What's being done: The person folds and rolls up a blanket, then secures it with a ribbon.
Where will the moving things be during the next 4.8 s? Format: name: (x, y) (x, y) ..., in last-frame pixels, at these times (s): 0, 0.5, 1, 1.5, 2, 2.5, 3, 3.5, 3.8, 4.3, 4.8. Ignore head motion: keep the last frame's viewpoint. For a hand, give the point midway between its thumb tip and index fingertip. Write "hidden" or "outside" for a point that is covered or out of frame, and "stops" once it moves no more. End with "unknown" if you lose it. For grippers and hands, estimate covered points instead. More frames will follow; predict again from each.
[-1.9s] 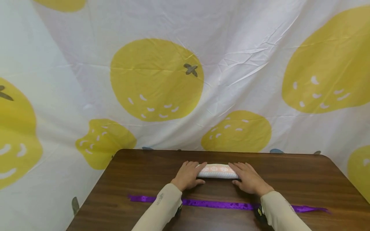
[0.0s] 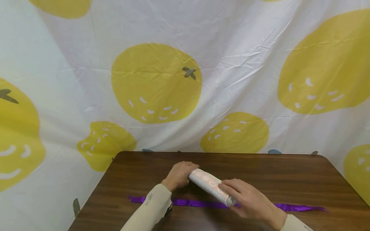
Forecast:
rolled white and peach blanket: (209, 185) (211, 190) (214, 195) (218, 197) (219, 198) (219, 199) (217, 200) stops
left hand: (195, 169) (202, 169) (213, 172) (218, 173) (219, 174) (219, 173) (218, 177) (218, 178) (218, 178) (215, 176) (197, 171)
right hand: (222, 189) (219, 205) (212, 221) (212, 225) (212, 228) (211, 227) outside outside outside outside (226, 220)

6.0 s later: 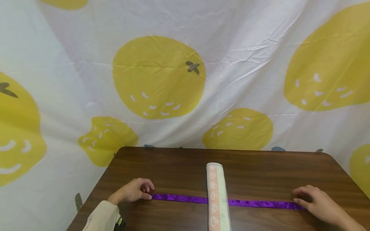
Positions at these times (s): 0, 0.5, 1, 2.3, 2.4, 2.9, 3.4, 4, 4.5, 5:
purple satin ribbon: (231, 203) (231, 203) (231, 203) (230, 202) (230, 202) (229, 202) (228, 201) (226, 199) (169, 194) (221, 199)
right hand: (288, 194) (292, 199) (293, 200) (289, 185) (287, 182) (275, 170) (254, 161) (208, 171) (181, 194) (175, 205)

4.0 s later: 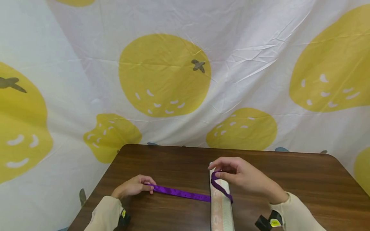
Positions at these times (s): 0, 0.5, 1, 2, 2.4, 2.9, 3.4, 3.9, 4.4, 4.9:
purple satin ribbon: (231, 198) (173, 192) (225, 198) (223, 198) (224, 199) (183, 194) (211, 202) (210, 204) (211, 203) (218, 200)
left hand: (159, 184) (159, 184) (159, 183) (159, 183) (159, 183) (159, 180) (164, 175) (171, 176) (174, 180) (180, 184)
right hand: (213, 170) (184, 192) (178, 203) (174, 216) (178, 212) (191, 193) (182, 177) (176, 180) (186, 187) (207, 184)

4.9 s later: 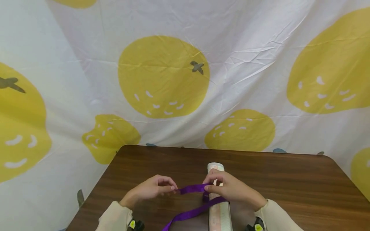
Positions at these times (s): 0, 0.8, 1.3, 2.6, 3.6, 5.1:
left hand: (179, 185) (184, 195) (185, 198) (184, 201) (179, 197) (222, 185)
right hand: (205, 185) (240, 191) (253, 192) (269, 210) (263, 211) (225, 189)

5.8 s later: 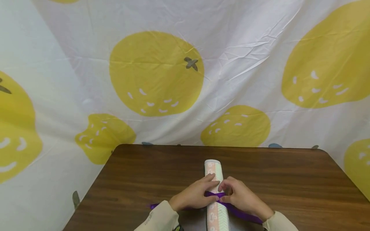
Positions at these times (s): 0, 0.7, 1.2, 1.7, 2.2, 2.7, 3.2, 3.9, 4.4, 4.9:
purple satin ribbon: (219, 196) (217, 195) (217, 194) (215, 195) (211, 194) (210, 193) (215, 194) stops
left hand: (219, 185) (220, 186) (220, 185) (218, 186) (217, 186) (217, 185) (217, 186) (210, 187) (207, 196) (206, 195)

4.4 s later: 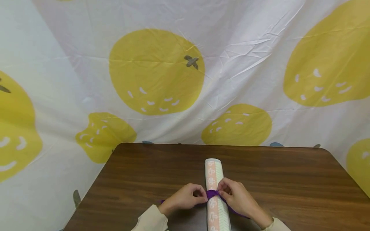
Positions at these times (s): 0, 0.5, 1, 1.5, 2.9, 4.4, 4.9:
right hand: (219, 187) (219, 188) (219, 186) (220, 187) (223, 185) (241, 195) (247, 193)

